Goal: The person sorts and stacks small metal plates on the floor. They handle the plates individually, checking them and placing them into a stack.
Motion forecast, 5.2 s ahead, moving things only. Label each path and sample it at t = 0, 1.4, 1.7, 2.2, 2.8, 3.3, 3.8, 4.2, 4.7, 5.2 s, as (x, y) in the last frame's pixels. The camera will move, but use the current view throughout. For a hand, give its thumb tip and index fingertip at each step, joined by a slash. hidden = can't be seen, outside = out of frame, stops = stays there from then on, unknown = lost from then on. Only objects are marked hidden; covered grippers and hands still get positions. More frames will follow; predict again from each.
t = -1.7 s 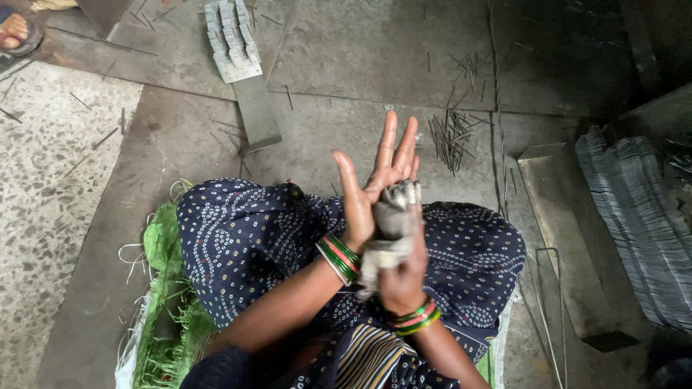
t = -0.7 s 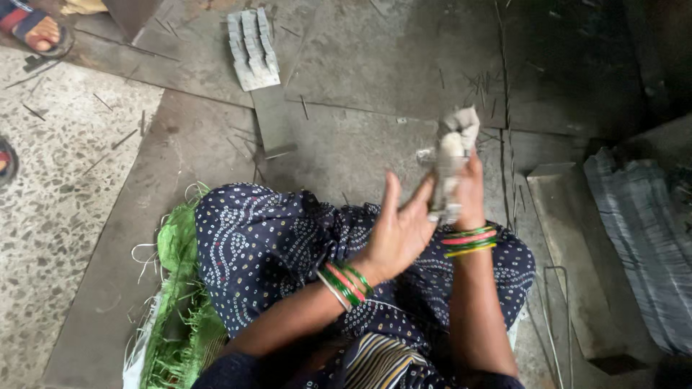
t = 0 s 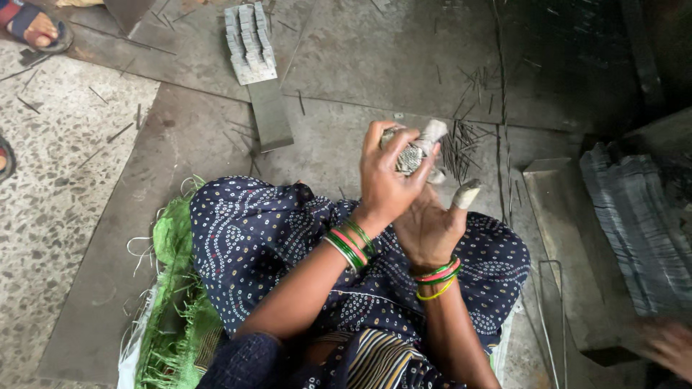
dirty grey cloth rag: (407, 155) (513, 209) hidden hidden hidden hidden hidden hidden hidden hidden
left hand: (435, 151)/(417, 134) (453, 269)/(459, 240) (424, 264)/(425, 254) (264, 126)/(271, 127) (202, 93)/(212, 104) (224, 98)/(231, 108) (223, 97)/(231, 105) (220, 98)/(228, 106) (221, 99)/(228, 107) (228, 102)/(234, 109)
right hand: (483, 187)/(414, 151) (506, 202)/(500, 191) (506, 189)/(509, 182) (462, 169)/(467, 160) (403, 176)/(401, 161) (401, 177)/(401, 164) (396, 178)/(399, 166) (396, 178)/(401, 167) (400, 178)/(400, 165) (407, 181)/(404, 170)

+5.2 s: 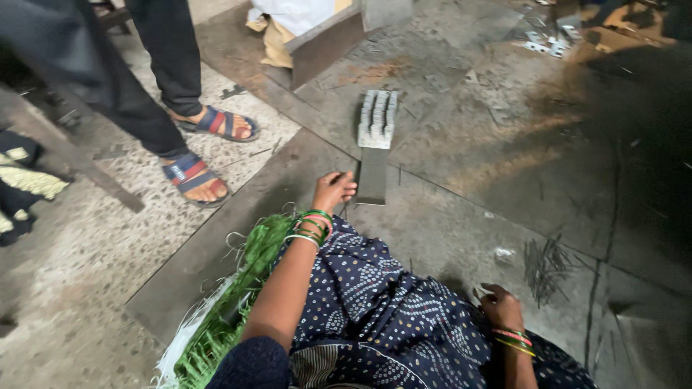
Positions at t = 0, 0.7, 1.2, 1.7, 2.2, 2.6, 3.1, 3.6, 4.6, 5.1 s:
left hand: (350, 173)/(351, 180) (350, 178)/(351, 182) (352, 178)/(352, 183) (354, 181)/(354, 186) (358, 182)/(358, 185) (359, 182)/(358, 185) (370, 179)/(369, 182) (367, 185)/(367, 187) (361, 181)/(363, 185) (389, 174)/(396, 173)
right hand: (483, 295)/(483, 283) (486, 296)/(487, 283) (485, 295)/(488, 285) (483, 297)/(488, 288) (493, 298)/(494, 284) (499, 298)/(509, 284) (510, 306)/(515, 296) (514, 309)/(523, 301) (521, 310)/(527, 301) (525, 311)/(535, 303)

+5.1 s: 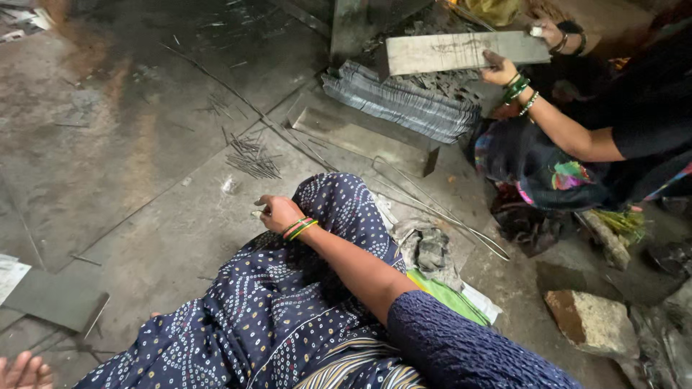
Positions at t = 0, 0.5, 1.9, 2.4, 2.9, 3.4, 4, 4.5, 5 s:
long thin twisted metal rod: (256, 110) (256, 110) (256, 110) (256, 110) (256, 110) (239, 114) (258, 104) (223, 83) (254, 53)
right hand: (262, 216)/(259, 203) (263, 223)/(258, 210) (253, 228)/(253, 218) (251, 230)/(250, 220) (295, 177)/(286, 166) (326, 183)/(327, 174) (328, 151)/(323, 153) (284, 141)/(286, 135) (291, 113)/(289, 104)

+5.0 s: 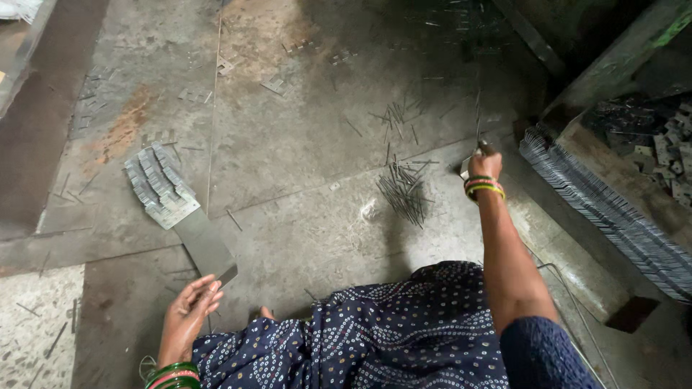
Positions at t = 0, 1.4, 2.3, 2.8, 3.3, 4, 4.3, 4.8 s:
long thin twisted metal rod: (479, 92) (473, 146) (498, 175) (481, 189) (449, 162) (400, 207) (342, 116) (321, 137)
left hand: (212, 288)/(212, 279) (236, 285)/(236, 272) (239, 286)/(239, 275) (240, 287)/(241, 276) (236, 292)/(237, 281) (228, 302)/(229, 286) (224, 302)/(225, 287) (223, 263)/(225, 248)
right hand: (479, 159)/(481, 147) (529, 251)/(523, 227) (539, 252)/(532, 225) (530, 267)/(519, 241) (511, 268)/(502, 240) (478, 299)/(469, 267) (402, 185)/(391, 166) (388, 195)/(375, 174)

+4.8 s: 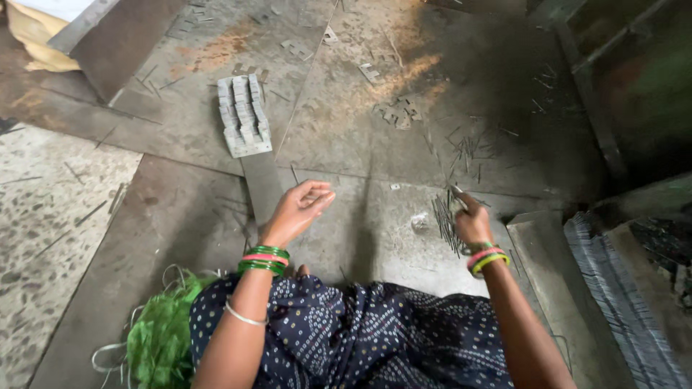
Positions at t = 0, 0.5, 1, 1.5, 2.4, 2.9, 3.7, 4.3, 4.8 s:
long thin twisted metal rod: (430, 140) (371, 47) (398, 130) (382, 135) (255, 64) (282, 99) (285, 114) (298, 112) (290, 106)
left hand: (328, 200)/(327, 190) (325, 190)/(323, 188) (329, 193)/(326, 192) (328, 196)/(325, 194) (298, 173)/(292, 171) (297, 170)/(293, 171) (298, 170)/(296, 170) (300, 171)/(298, 171) (300, 173)/(299, 175)
right hand: (463, 212)/(457, 191) (398, 110)/(394, 98) (443, 222)/(436, 204) (439, 228)/(432, 211) (299, 106)/(290, 96) (357, 169)/(346, 154) (370, 182)/(359, 170) (377, 190)/(367, 174) (359, 162)/(350, 152)

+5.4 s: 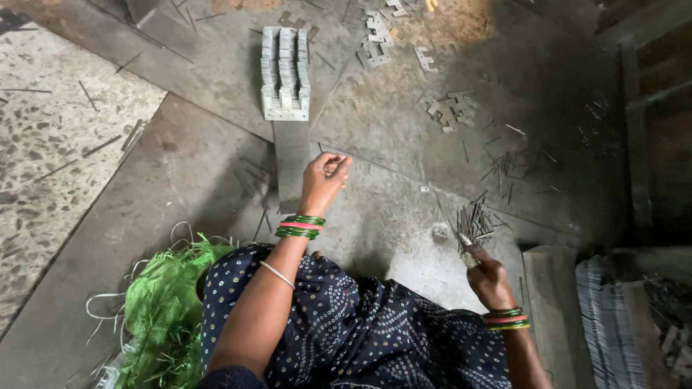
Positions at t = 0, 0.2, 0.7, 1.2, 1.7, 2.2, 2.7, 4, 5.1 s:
long thin twisted metal rod: (416, 162) (392, 142) (438, 163) (409, 104) (446, 129) (358, 41) (389, 81) (398, 52) (384, 32)
left hand: (350, 161)/(345, 160) (350, 163)/(345, 163) (355, 167)/(350, 167) (348, 164)/(345, 164) (359, 171)/(355, 170) (355, 164)/(352, 165) (357, 166)/(354, 167) (357, 164)/(354, 164) (366, 167)/(362, 169)
right hand: (474, 271)/(468, 249) (474, 269)/(470, 250) (503, 301)/(504, 283) (457, 190)/(453, 175) (495, 279)/(496, 266) (393, 114)/(390, 101) (433, 147)/(431, 137) (438, 126)/(434, 124) (404, 80)/(400, 68)

